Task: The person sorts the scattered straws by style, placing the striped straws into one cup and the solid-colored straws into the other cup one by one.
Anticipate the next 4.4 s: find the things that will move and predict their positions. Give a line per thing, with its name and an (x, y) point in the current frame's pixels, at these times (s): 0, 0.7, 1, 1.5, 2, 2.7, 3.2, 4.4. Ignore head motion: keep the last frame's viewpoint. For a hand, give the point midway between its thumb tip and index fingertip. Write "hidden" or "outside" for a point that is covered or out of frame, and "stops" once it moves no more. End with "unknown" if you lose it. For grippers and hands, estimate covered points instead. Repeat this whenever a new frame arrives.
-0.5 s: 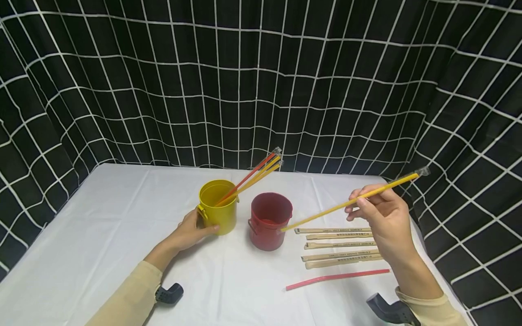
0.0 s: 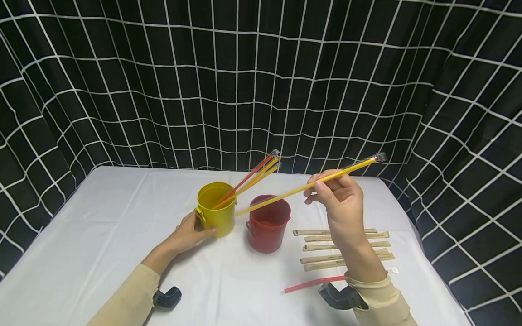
yellow straw in clear wrapper: (310, 186) (268, 193) (255, 185) (246, 185) stops
red straw in clear wrapper: (336, 279) (336, 279) (336, 279) (336, 279) (336, 279) (336, 279) (336, 279) (324, 280)
right hand: (321, 180) (285, 189) (272, 181) (265, 181) (281, 180) (299, 208) (314, 224) (321, 271)

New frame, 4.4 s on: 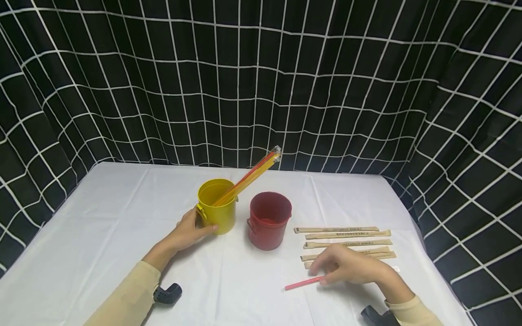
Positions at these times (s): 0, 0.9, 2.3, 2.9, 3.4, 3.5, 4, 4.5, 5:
red straw in clear wrapper: (325, 278) (322, 256) (305, 196) (293, 185) (283, 175) (280, 174) (272, 178) (263, 184) (255, 188)
right hand: (322, 269) (323, 249) (313, 185) (312, 179) (302, 171) (299, 169) (290, 172) (279, 177) (270, 184)

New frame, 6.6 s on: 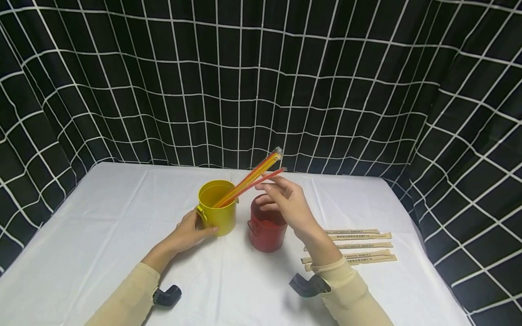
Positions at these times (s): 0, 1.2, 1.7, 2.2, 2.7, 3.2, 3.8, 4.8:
left hand: (230, 209) (221, 207) (206, 191) (202, 178) (231, 192) (256, 219) (271, 220) (272, 217)
right hand: (274, 180) (296, 177) (302, 173) (311, 170) (329, 182) (334, 201) (336, 213) (336, 226)

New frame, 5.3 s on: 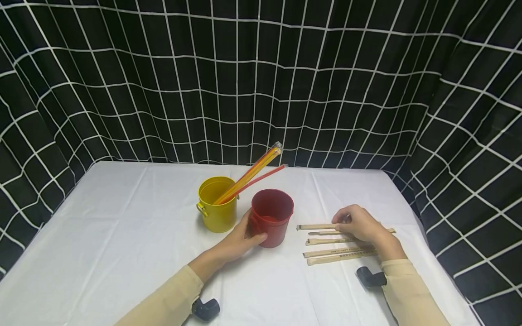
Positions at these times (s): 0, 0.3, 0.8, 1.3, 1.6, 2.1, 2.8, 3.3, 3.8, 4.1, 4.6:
straw in brown paper wrapper: (341, 226) (342, 226) (339, 201) (355, 178) (369, 175) (328, 192) (298, 207) (294, 200) stops
right hand: (338, 220) (337, 219) (341, 194) (354, 180) (365, 175) (329, 188) (305, 204) (319, 198) (335, 218) (340, 225) (346, 228)

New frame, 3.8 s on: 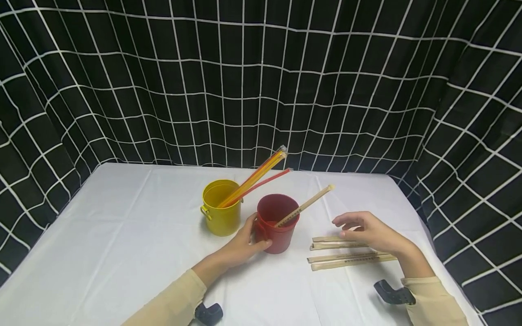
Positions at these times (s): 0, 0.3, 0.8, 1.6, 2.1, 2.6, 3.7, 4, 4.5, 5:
straw in brown paper wrapper: (343, 239) (352, 240) (353, 240) (352, 229) (351, 224) (365, 203) (329, 207) (306, 212) stops
right hand: (340, 222) (345, 230) (350, 233) (349, 224) (347, 217) (363, 200) (330, 206) (325, 205) (332, 208) (338, 223)

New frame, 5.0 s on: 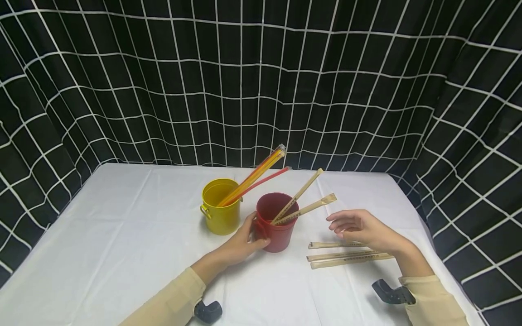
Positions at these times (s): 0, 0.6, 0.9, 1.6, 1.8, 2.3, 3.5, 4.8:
straw in brown paper wrapper: (352, 244) (351, 244) (353, 243) (352, 237) (351, 226) (352, 218) (396, 192) (329, 193)
right hand: (337, 221) (345, 236) (347, 237) (347, 230) (348, 221) (347, 211) (387, 186) (333, 189)

